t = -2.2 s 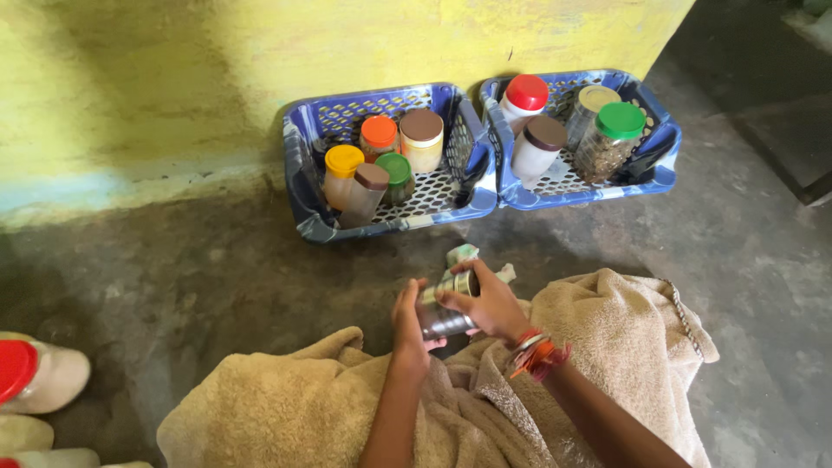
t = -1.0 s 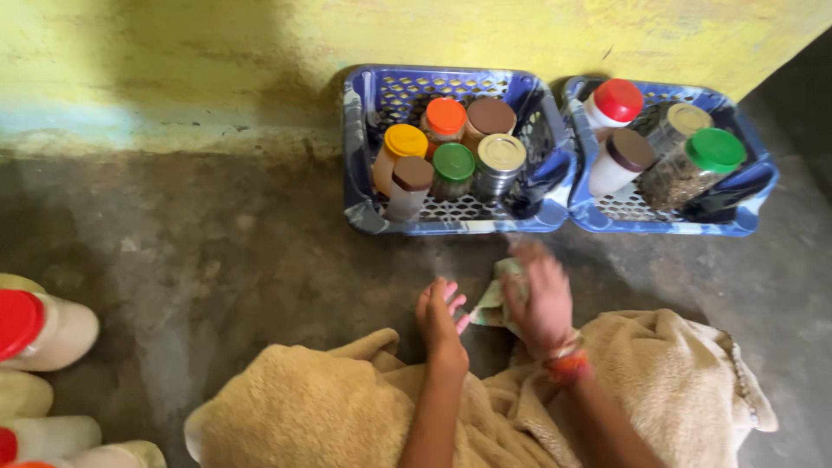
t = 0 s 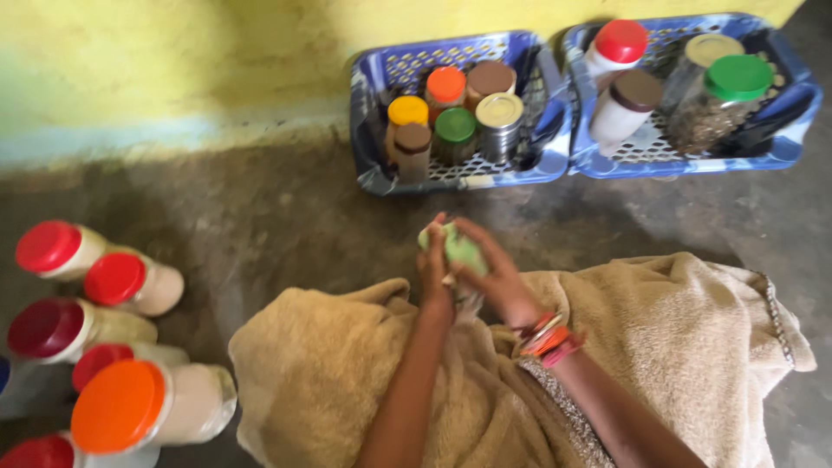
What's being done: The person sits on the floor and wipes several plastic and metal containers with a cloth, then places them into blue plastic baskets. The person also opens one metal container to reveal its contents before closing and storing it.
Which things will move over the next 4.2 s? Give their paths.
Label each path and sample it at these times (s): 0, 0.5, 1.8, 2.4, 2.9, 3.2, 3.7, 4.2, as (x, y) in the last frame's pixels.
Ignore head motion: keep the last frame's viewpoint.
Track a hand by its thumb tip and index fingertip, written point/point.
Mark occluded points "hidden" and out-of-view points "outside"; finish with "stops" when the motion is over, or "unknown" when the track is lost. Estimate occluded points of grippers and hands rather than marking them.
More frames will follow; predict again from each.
green patterned cloth: (458, 250) (503, 249) (457, 267) (492, 234) (500, 223) (513, 212) (497, 226) (478, 231)
white plastic jar with maroon lid: (78, 331) (78, 331) (52, 313) (381, 201) (490, 244) (494, 237) (507, 261) (500, 268)
left hand: (434, 226)/(444, 214) (290, 216)/(255, 178) (95, 307)/outside (436, 225)/(368, 145) (487, 270)/(462, 221) (485, 283)/(463, 222) (488, 311)/(469, 248) (466, 266)/(449, 257)
right hand: (461, 262)/(465, 224) (516, 231)/(494, 235) (474, 251)/(466, 252) (503, 250)/(511, 230) (505, 234)/(508, 231) (524, 220)/(517, 226) (488, 240)/(490, 231) (481, 261)/(479, 247)

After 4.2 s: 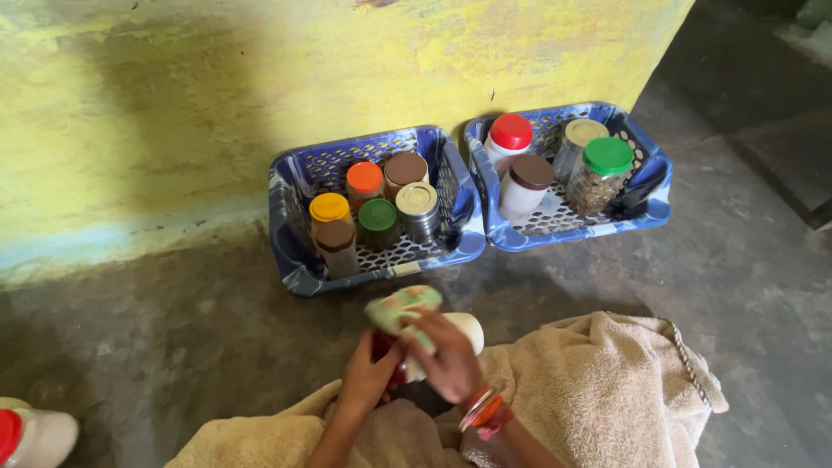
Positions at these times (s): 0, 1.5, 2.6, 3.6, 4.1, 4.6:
green patterned cloth: (404, 309) (398, 300) (444, 276) (450, 270) (440, 282) (423, 290)
white plastic jar with maroon lid: (429, 343) (412, 337) (410, 324) (419, 314) (428, 324) (403, 316)
left hand: (404, 337)/(388, 328) (394, 317)/(387, 325) (399, 318)/(379, 328) (417, 354)/(395, 298) (408, 356)/(421, 313) (420, 336)/(384, 296)
right hand: (415, 333)/(413, 319) (420, 316)/(418, 297) (476, 285)/(472, 272) (456, 280)/(460, 266) (453, 283)/(455, 276) (437, 297)/(438, 291)

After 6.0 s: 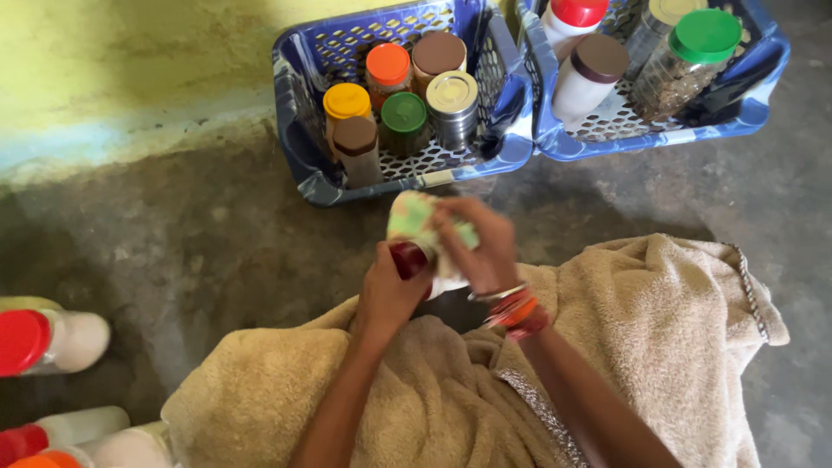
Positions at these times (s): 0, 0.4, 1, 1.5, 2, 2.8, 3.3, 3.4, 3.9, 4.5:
green patterned cloth: (421, 220) (431, 209) (429, 228) (499, 222) (451, 219) (486, 216) (448, 222) (462, 215) (502, 229) (502, 229)
white plastic jar with maroon lid: (432, 264) (427, 261) (443, 259) (451, 258) (437, 270) (452, 266) (437, 272) (439, 265) (505, 242) (758, 32)
left hand: (438, 259)/(413, 249) (420, 239)/(406, 245) (445, 264)/(412, 239) (439, 258)/(398, 255) (444, 263)/(404, 267) (447, 264)/(418, 270) (434, 252)/(416, 269) (444, 257)/(414, 262) (512, 257)/(453, 173) (588, 243)/(517, 187)
right hand: (448, 221)/(443, 211) (444, 203)/(449, 206) (447, 229)/(447, 216) (508, 224)/(507, 222) (453, 241)/(450, 230) (500, 217)/(492, 214) (452, 239)/(452, 231) (473, 237)/(473, 227) (496, 284)/(525, 195) (642, 112)/(733, 56)

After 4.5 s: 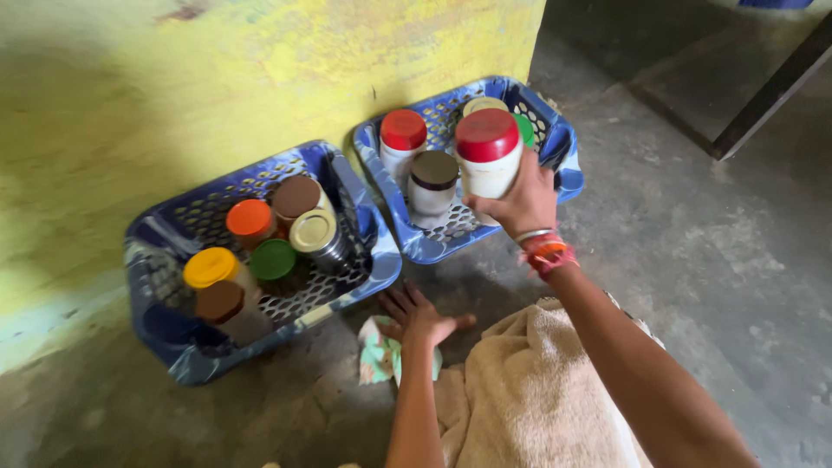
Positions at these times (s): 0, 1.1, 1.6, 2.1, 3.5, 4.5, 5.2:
white plastic jar with maroon lid: (490, 159) (448, 140) (441, 128) stops
steel tin of peanuts: (484, 110) (484, 110) (475, 122) (482, 58) (292, 436) (242, 449) (238, 426)
round steel lid: (485, 105) (485, 105) (478, 107) (496, 44) (278, 465) (365, 386) (340, 406)
left hand: (474, 318)/(399, 281) (468, 334)/(398, 277) (467, 322)/(401, 281) (466, 319)/(400, 278) (351, 438)/(312, 367) (328, 411)/(220, 389) (321, 395)/(231, 367)
right hand: (465, 205)/(515, 147) (459, 186)/(461, 183) (468, 146)/(465, 103) (488, 109)/(521, 43) (317, 431)/(323, 362) (408, 325)/(390, 307) (369, 365)/(359, 332)

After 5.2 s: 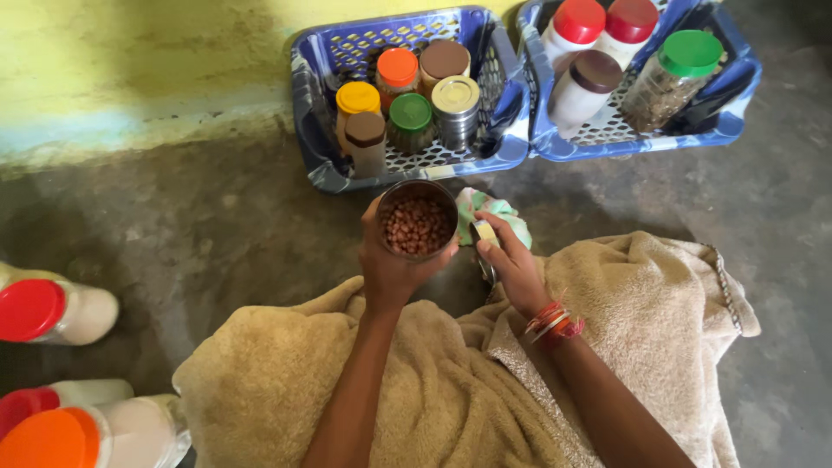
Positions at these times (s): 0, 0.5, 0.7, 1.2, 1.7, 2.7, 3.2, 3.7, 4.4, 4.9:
steel tin of peanuts: (416, 221) (419, 221) (427, 224) (435, 226) (452, 257) (449, 265) stops
round steel lid: (484, 247) (490, 242) (502, 239) (506, 232) (468, 256) (464, 263) stops
left hand: (455, 241)/(389, 190) (458, 251)/(394, 193) (460, 249)/(397, 195) (461, 256)/(406, 201) (461, 282)/(449, 226) (456, 294)/(449, 228) stops
right hand: (487, 241)/(480, 213) (498, 233)/(498, 202) (507, 230)/(507, 200) (508, 227)/(514, 196) (448, 279)/(448, 236) (449, 280)/(454, 221) (448, 277)/(450, 224) stops

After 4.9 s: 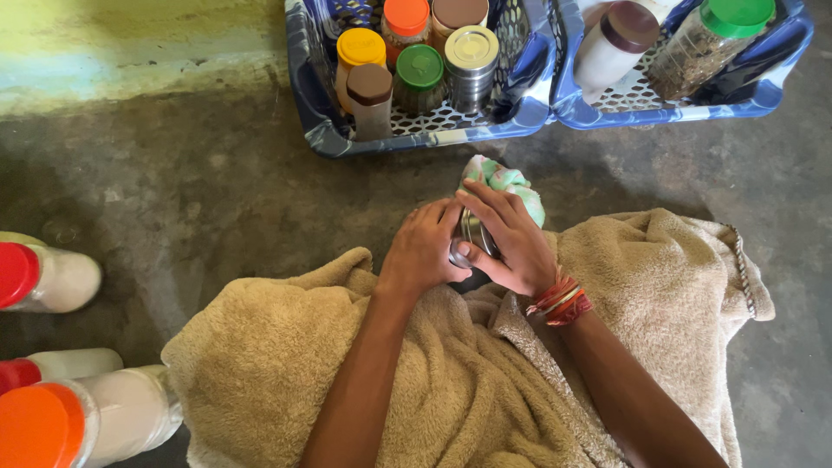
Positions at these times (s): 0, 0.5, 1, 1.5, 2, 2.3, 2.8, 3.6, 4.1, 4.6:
green patterned cloth: (506, 186) (506, 186) (506, 186) (506, 186) (506, 186) (506, 186) (506, 186) (495, 182) (479, 207) (548, 251)
steel tin of peanuts: (462, 238) (461, 242) (469, 250) (469, 232) (458, 232) (457, 237) (451, 236) (478, 241) (475, 246) (580, 184)
round steel lid: (477, 233) (475, 236) (486, 251) (488, 218) (471, 227) (467, 232) (460, 232) (480, 229) (477, 238) (586, 167)
left hand: (464, 265)/(459, 198) (469, 263)/(461, 201) (457, 269)/(474, 215) (478, 265)/(458, 195) (478, 256)/(453, 193) (483, 260)/(458, 198) (471, 259)/(461, 208) (482, 275)/(462, 187) (493, 274)/(479, 213) (588, 223)/(568, 110)
right hand: (458, 251)/(462, 192) (459, 245)/(461, 194) (496, 212)/(490, 211) (478, 222)/(495, 179) (460, 242)/(464, 188) (457, 245)/(459, 191) (448, 250)/(436, 201) (495, 226)/(497, 192) (499, 224)/(492, 197) (555, 227)/(604, 155)

